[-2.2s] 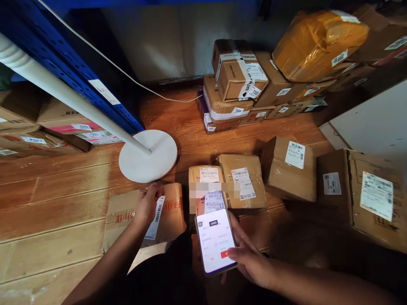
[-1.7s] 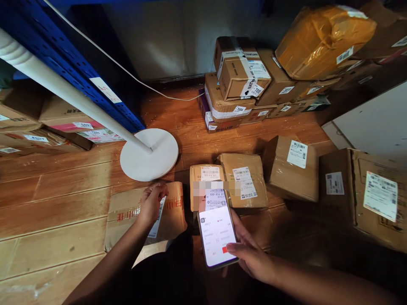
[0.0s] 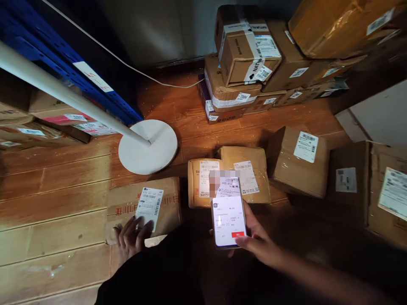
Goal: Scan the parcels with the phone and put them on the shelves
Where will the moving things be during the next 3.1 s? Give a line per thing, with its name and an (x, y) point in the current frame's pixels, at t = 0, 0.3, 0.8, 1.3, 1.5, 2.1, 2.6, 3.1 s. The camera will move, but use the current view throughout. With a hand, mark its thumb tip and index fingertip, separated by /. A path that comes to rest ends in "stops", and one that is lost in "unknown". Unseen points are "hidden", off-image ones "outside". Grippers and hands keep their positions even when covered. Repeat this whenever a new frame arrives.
smartphone: (228, 212) (224, 213) (185, 226) (150, 250) (140, 254) (113, 265) stops
left hand: (154, 232)/(151, 222) (162, 225)/(152, 215) (164, 223)/(149, 215) (120, 242)/(111, 238) (99, 245)/(95, 236) (112, 243)/(105, 236) stops
right hand: (235, 239)/(235, 194) (232, 230)/(231, 199) (192, 236)/(189, 205) (158, 263)/(151, 232) (147, 270)/(142, 240) (104, 299)/(129, 240) (103, 297)/(127, 238) (103, 297)/(127, 236)

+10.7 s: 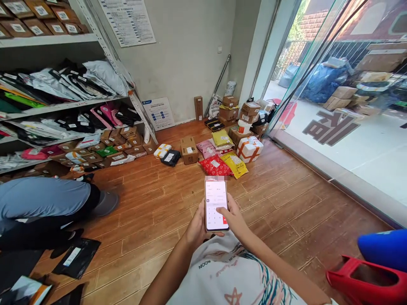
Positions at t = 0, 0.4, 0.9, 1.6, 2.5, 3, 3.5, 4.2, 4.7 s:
smartphone: (216, 204) (221, 196) (223, 193) (223, 192) (226, 187) stops
left hand: (203, 201)/(211, 192) (208, 194)/(216, 187) (211, 188)/(220, 184) (215, 186)/(222, 183) (217, 182)/(222, 179) (218, 181)/(223, 179) (220, 185)/(219, 178) (221, 190)/(220, 180) (222, 202)/(222, 181)
right hand: (217, 208)/(217, 198) (228, 200)/(222, 191) (228, 198)/(222, 188) (224, 198)/(223, 188) (229, 186)/(225, 182) (228, 185)/(226, 181) (232, 189)/(225, 182) (230, 194)/(226, 181) (233, 193)/(226, 182)

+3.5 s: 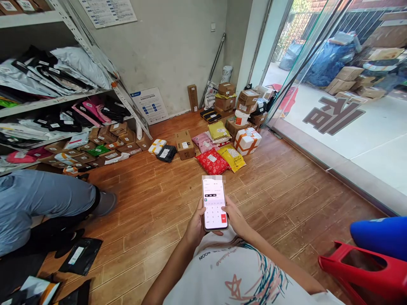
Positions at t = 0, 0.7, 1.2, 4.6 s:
smartphone: (214, 202) (215, 204) (216, 203) (267, 121)
left hand: (207, 206)/(208, 192) (209, 211)/(210, 194) (210, 226)/(212, 196) (255, 142)/(251, 142)
right hand: (222, 208)/(215, 198) (220, 214)/(215, 198) (223, 212)/(215, 198) (269, 118)/(264, 122)

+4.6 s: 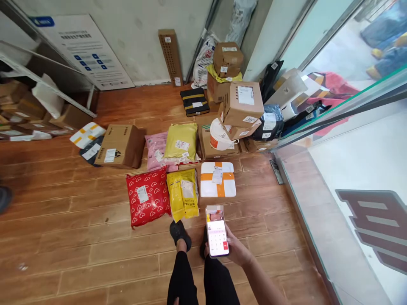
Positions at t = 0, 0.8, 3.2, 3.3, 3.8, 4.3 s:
smartphone: (217, 232) (218, 184) (203, 188) (203, 188) (203, 191) (202, 193)
left hand: (193, 229)/(190, 222) (194, 219)/(194, 213) (186, 262)/(183, 266) stops
right hand: (226, 233)/(216, 218) (226, 182)/(219, 180) (203, 198)/(205, 184) (203, 198)/(205, 185) (203, 199)/(205, 186) (203, 201)/(204, 189)

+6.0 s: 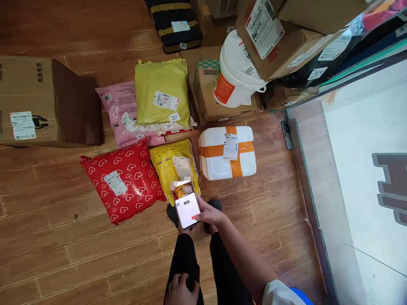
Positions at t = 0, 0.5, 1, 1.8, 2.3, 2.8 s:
smartphone: (186, 204) (175, 193) (170, 184) (169, 183) (162, 189) (149, 191)
right hand: (195, 222)/(187, 193) (177, 205)/(177, 187) (171, 193)/(171, 177) (171, 194)/(171, 176) (163, 192)/(164, 182) (148, 206)/(154, 182)

